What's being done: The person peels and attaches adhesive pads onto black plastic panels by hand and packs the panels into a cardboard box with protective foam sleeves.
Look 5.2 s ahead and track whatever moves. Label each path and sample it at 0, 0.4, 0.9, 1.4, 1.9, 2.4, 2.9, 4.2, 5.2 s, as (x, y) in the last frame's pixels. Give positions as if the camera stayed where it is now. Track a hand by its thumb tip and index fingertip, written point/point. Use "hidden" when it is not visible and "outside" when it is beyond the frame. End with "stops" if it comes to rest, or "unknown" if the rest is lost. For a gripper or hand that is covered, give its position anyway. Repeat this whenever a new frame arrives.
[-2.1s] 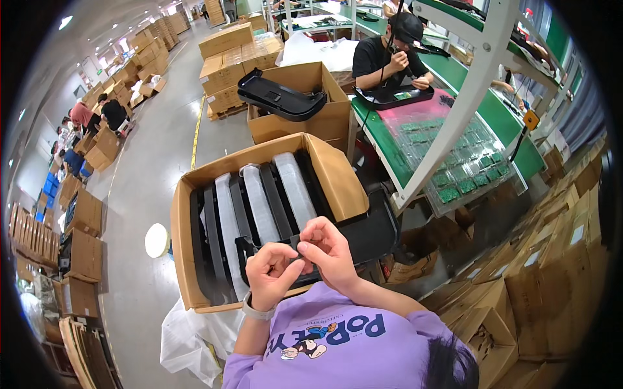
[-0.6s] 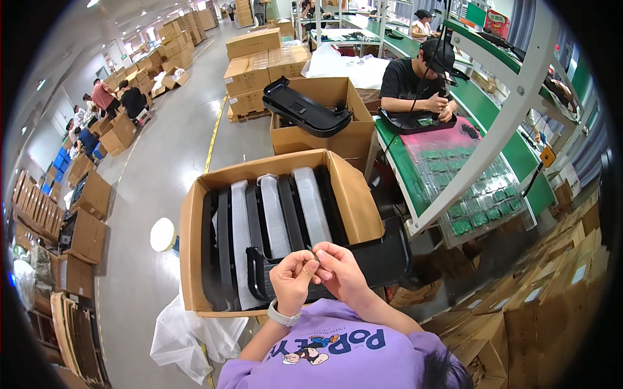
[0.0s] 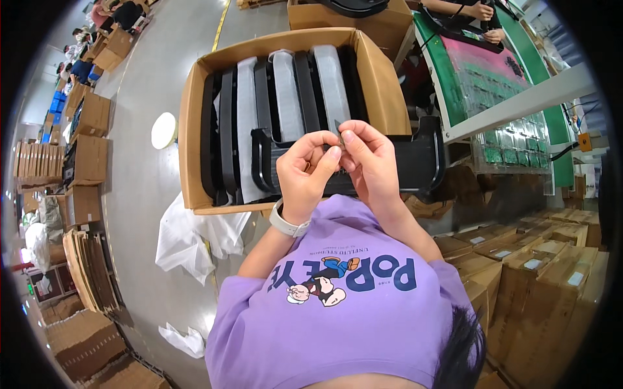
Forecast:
small black adhesive pad: (339, 130) (340, 141) (332, 148) (340, 153) (351, 138) (345, 147) (337, 156) (361, 170) hidden
tan backing paper: hidden hidden hidden (329, 158) (308, 174) (321, 177) hidden hidden hidden
left hand: (335, 148)/(335, 140) (334, 157)/(333, 151) (331, 154)/(329, 153) (318, 161)/(317, 162) (305, 162)/(303, 165) (317, 154)/(317, 174) (331, 154)/(329, 163) (307, 178)/(301, 184) (308, 173)/(302, 179)
right hand: (350, 133)/(340, 129) (348, 144)/(342, 139) (340, 146)/(334, 142) (351, 144)/(345, 147) (359, 144)/(360, 142) (351, 155)/(357, 153) (338, 172)/(344, 170) (365, 170)/(366, 171) (365, 179)/(377, 172)

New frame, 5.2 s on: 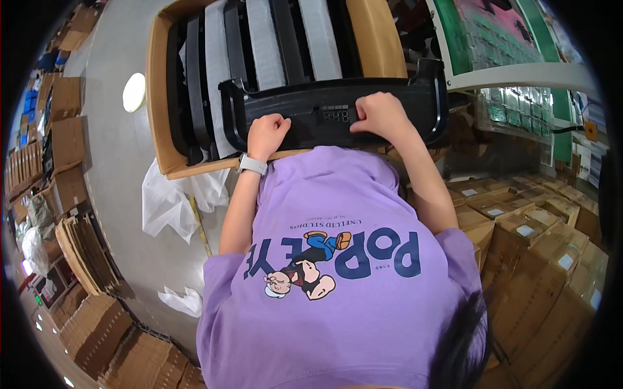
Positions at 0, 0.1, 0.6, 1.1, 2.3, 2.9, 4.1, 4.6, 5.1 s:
black plastic panel: (333, 114) (339, 112) (389, 80) (451, 85) outside outside outside stops
black plastic panel: (288, 41) (288, 41) (288, 41) (288, 41) (288, 41) (288, 41) (292, 42) (301, 114) (313, 99)
left hand: (289, 120)/(282, 127) (288, 121)/(280, 128) (204, 116)/(215, 127) (236, 112)/(241, 124) (256, 134)/(255, 143) (254, 141)/(254, 149) (228, 125)/(237, 130) (144, 144)/(153, 143) (315, 100)/(308, 102)
right hand: (354, 125)/(368, 117) (359, 144)/(366, 131) (401, 140)/(408, 138) (451, 152)/(459, 148) outside outside (273, 18)/(282, 10) (358, 145)/(353, 139) (462, 216)/(467, 216)

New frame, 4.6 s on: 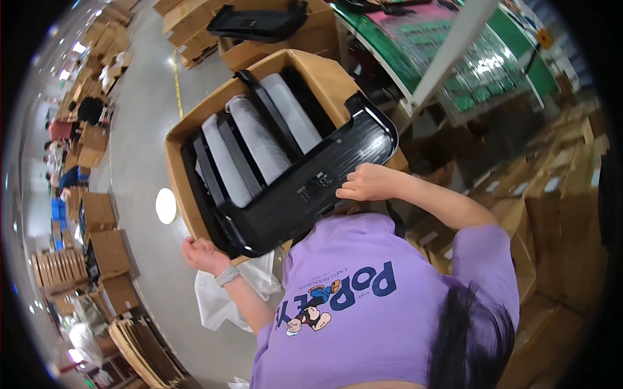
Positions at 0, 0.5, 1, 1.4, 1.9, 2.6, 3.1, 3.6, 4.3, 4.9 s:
black plastic panel: (307, 187) (292, 204) stops
small black adhesive pad: hidden hidden hidden hidden (505, 217) (350, 169) (340, 161) (321, 165) (329, 164) (329, 155)
left hand: (188, 238)/(195, 237) (308, 172)/(305, 175) (343, 160)/(339, 164) (346, 164)/(343, 168) (396, 170)/(395, 172) (349, 174)/(350, 172) (338, 166)/(341, 165) (312, 164)/(319, 161) (321, 164)/(326, 161) (321, 159)/(324, 155)
right hand: (354, 194)/(348, 190) (474, 209)/(479, 206) (478, 269)/(478, 269) (477, 271)/(476, 273) (510, 221)/(507, 217) (356, 169)/(349, 162) (346, 159)/(345, 158) (329, 151)/(325, 154) (336, 149)/(332, 157) (333, 141)/(328, 149)

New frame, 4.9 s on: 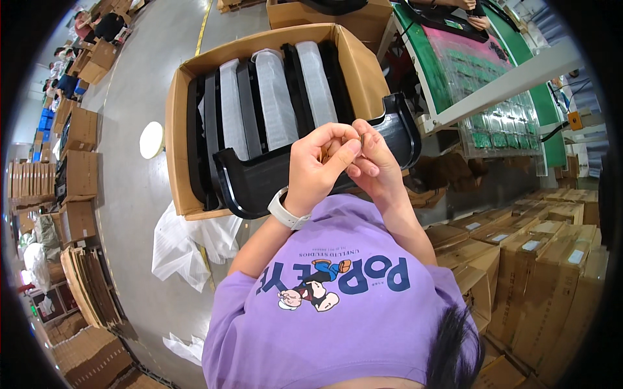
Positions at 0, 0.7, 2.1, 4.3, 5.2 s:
small black adhesive pad: (361, 142) (347, 133) (243, 183) (342, 164) hidden
left hand: (353, 143)/(356, 141) (343, 128)/(340, 128) (224, 178)/(228, 181) (283, 173)/(282, 184) (284, 170)/(287, 184)
right hand: (371, 130)/(360, 136) (352, 125)/(343, 125) (245, 176)/(248, 183) (343, 162)/(346, 165) (342, 165)/(355, 161)

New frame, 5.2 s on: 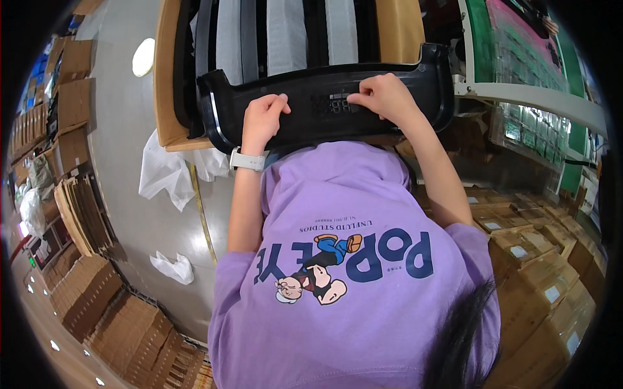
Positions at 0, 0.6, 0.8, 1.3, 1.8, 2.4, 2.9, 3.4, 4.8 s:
black plastic panel: (326, 103) (343, 105) (397, 79) hidden hidden outside outside stops
black plastic panel: (315, 33) (315, 33) (315, 33) (315, 33) (315, 33) (315, 33) (313, 39) (319, 39) (356, 80)
left hand: (283, 94)/(284, 111) (200, 44)/(217, 68) (186, 46)/(206, 67) (229, 108)/(239, 123) (232, 133)/(242, 141) (241, 128)/(249, 137) (256, 101)/(266, 111) (232, 117)/(245, 125) (207, 92)/(206, 95)
right hand: (355, 101)/(373, 100) (403, 151)/(408, 148) (441, 158)/(450, 156) outside unknown

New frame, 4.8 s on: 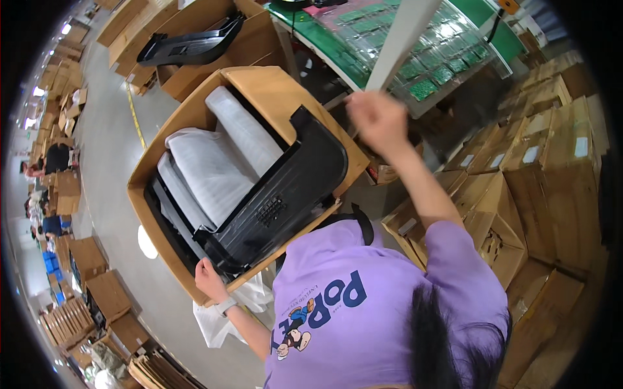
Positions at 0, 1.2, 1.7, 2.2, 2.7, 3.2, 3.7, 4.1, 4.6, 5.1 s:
small black adhesive pad: hidden hidden hidden (479, 244) (483, 252) (472, 189) (344, 233) (318, 221) (300, 213) (262, 212)
small cardboard box of pads: (492, 238) (484, 263) (486, 263) (487, 258) stops
left hand: (205, 257)/(206, 258) (306, 199)/(307, 200) (302, 202)/(304, 204) (300, 199)/(303, 202) (320, 197)/(322, 198) (372, 213)/(373, 212) (341, 240)/(339, 234) (315, 228)/(318, 224) (297, 217)/(300, 214) (254, 216)/(260, 221)
right hand: (362, 104)/(360, 100) (446, 241)/(440, 246) (462, 233)/(466, 234) (484, 244)/(484, 244) (489, 252)/(487, 251) (486, 201)/(475, 205) (348, 226)/(343, 223) (323, 215)/(313, 210) (304, 203)/(298, 207) (290, 168)/(283, 194)

